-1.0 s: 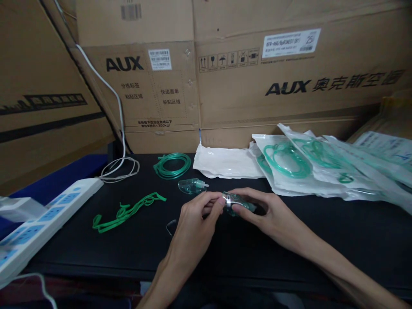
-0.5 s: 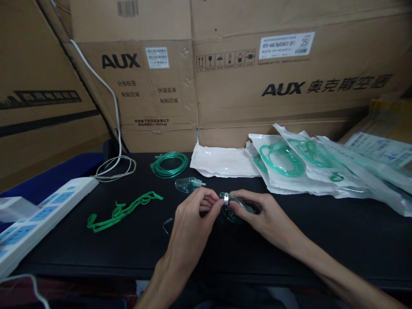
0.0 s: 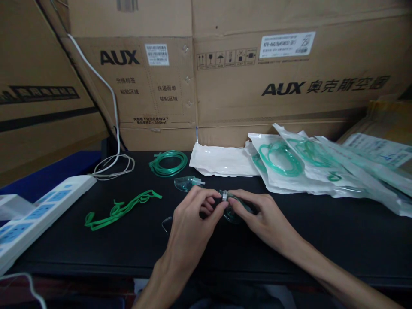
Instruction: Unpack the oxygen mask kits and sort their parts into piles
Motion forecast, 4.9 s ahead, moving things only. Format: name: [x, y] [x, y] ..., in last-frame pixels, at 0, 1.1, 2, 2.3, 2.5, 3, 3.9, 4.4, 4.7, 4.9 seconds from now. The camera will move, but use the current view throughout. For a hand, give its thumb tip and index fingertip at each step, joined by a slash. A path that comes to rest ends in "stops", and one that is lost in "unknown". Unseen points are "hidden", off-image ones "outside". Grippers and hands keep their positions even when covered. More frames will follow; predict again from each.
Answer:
clear green oxygen mask: [234, 208] [236, 215] [237, 214] [238, 215] [240, 213] [243, 211] [244, 207] [241, 208] [240, 205] [239, 199]
metal nose clip: [225, 197] [225, 204] [226, 204] [229, 203] [229, 202] [230, 206] [229, 204] [227, 207] [226, 204] [225, 196]
left hand: [223, 204]/[223, 197] [227, 209]/[227, 200] [225, 208]/[227, 199] [223, 201]/[228, 193] [232, 209]/[235, 192] [230, 216]/[234, 198] [234, 213]/[235, 200] [233, 215]/[233, 200] [231, 214]/[231, 198] [224, 202]/[221, 196]
right hand: [229, 201]/[218, 197] [229, 205]/[219, 209] [232, 205]/[219, 208] [233, 206]/[219, 204] [232, 201]/[226, 204] [234, 219]/[231, 202] [234, 210]/[231, 207] [233, 210]/[232, 212] [232, 210]/[229, 207] [233, 208]/[226, 194]

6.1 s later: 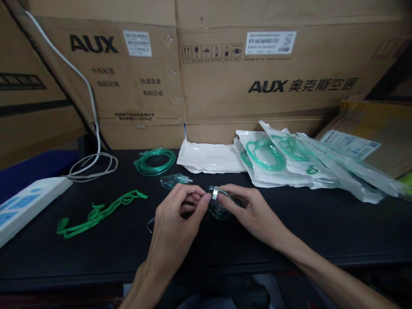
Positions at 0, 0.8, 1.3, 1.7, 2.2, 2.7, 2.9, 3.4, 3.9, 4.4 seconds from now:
clear green oxygen mask: [221, 204] [215, 208] [225, 212] [225, 215] [219, 205] [218, 205] [219, 207] [212, 211] [189, 180] [164, 181]
metal nose clip: [214, 194] [213, 196] [217, 201] [217, 208] [210, 204] [209, 204] [203, 204] [155, 226] stops
left hand: [208, 197]/[207, 196] [212, 203]/[214, 205] [215, 208]/[218, 194] [220, 220]/[220, 199] [213, 213]/[214, 196] [211, 212]/[213, 197] [203, 211]/[205, 193] [158, 232]/[163, 216] [167, 182]/[173, 173] [168, 180]/[169, 178]
right hand: [216, 198]/[207, 198] [215, 199]/[203, 193] [217, 199]/[212, 205] [218, 199]/[220, 204] [219, 213]/[217, 198] [217, 211]/[215, 203] [217, 214]/[214, 205] [214, 215]/[212, 205] [199, 186]/[199, 175] [181, 185]/[178, 173]

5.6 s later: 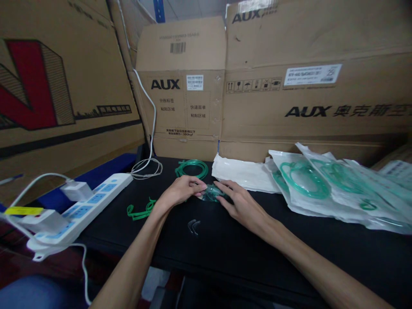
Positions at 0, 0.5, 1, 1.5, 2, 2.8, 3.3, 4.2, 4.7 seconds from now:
clear green oxygen mask: [211, 193] [216, 190] [249, 188] stops
white and clear plastic pouch: [386, 187] [386, 187] [386, 187] outside outside [260, 132] [257, 151] [257, 155] [254, 157]
coiled green tubing: hidden hidden hidden hidden hidden [262, 142] [258, 157] [265, 163] [263, 166]
oxygen mask with green strap: hidden hidden hidden hidden hidden [249, 128] [253, 141] [256, 147] [256, 149]
left hand: [208, 187]/[206, 189] [208, 185]/[206, 186] [201, 167]/[196, 169] [295, 192]/[289, 200] [340, 211]/[335, 222] [261, 151]/[259, 151] [237, 154]/[234, 151] [246, 164]/[243, 159] [246, 161]/[245, 156]
right hand: [219, 197]/[212, 183] [216, 200]/[211, 181] [247, 179]/[242, 174] [401, 180]/[405, 185] outside [288, 161]/[276, 163] [296, 171]/[295, 180] [281, 173]/[274, 172] [275, 174]/[282, 172]

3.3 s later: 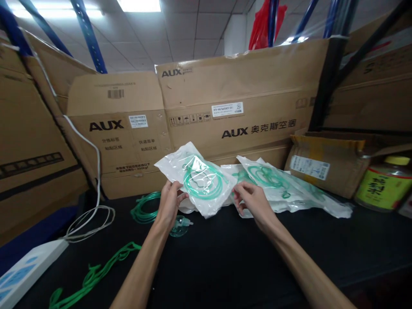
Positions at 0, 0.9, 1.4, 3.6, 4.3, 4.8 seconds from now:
white and clear plastic pouch: [196, 179] [197, 182] [198, 183] [195, 193] [202, 192] [202, 195]
coiled green tubing: [203, 181] [208, 186] [209, 187] hidden [301, 205] [255, 271]
oxygen mask with green strap: [196, 168] [199, 173] [201, 174] hidden [248, 183] [216, 254]
left hand: [184, 184]/[182, 180] [193, 191]/[192, 185] [193, 188]/[194, 182] [224, 190]/[223, 186] [203, 198]/[202, 191] [215, 193]/[212, 189]
right hand: [230, 187]/[232, 194] [219, 192]/[218, 190] [219, 193]/[226, 188] unknown

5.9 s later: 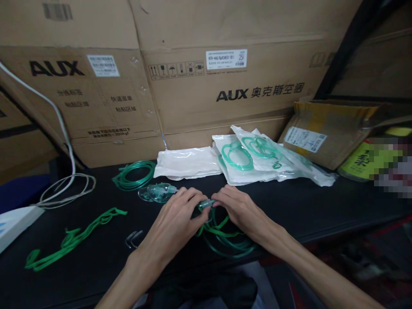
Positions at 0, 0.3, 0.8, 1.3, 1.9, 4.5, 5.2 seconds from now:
coiled green tubing: [229, 230] [230, 228] [227, 228] [227, 232] [231, 232] [126, 173] [126, 173]
oxygen mask with green strap: [201, 209] [197, 211] [177, 209] [174, 216] hidden [172, 222] [186, 220]
left hand: [207, 208]/[209, 205] [205, 208]/[206, 208] [185, 202]/[186, 201] [185, 209]/[186, 202] [218, 205]/[219, 198] [122, 180]/[123, 181] [185, 225]/[187, 209]
right hand: [217, 201]/[211, 207] [214, 204]/[211, 211] [214, 198]/[213, 201] [215, 203]/[206, 196] [233, 203]/[225, 198] [246, 198]/[239, 199] [193, 228]/[182, 209]

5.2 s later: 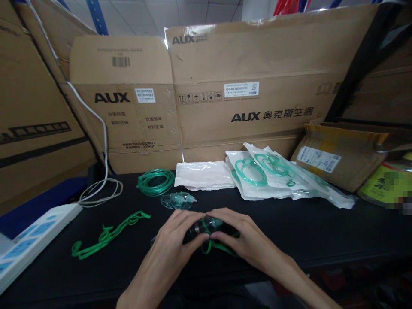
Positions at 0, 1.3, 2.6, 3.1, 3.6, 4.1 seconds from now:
oxygen mask with green strap: [205, 228] [220, 218] [224, 215] [223, 219] [228, 225] [227, 219]
left hand: [205, 232]/[207, 217] [215, 215]/[221, 214] [221, 208]/[223, 211] [219, 212]/[219, 205] [226, 230]/[226, 214] [219, 224]/[221, 211]
right hand: [212, 235]/[203, 216] [219, 217]/[214, 210] [228, 211]/[220, 202] [224, 210]/[214, 207] [224, 214]/[222, 215] [225, 226]/[218, 212]

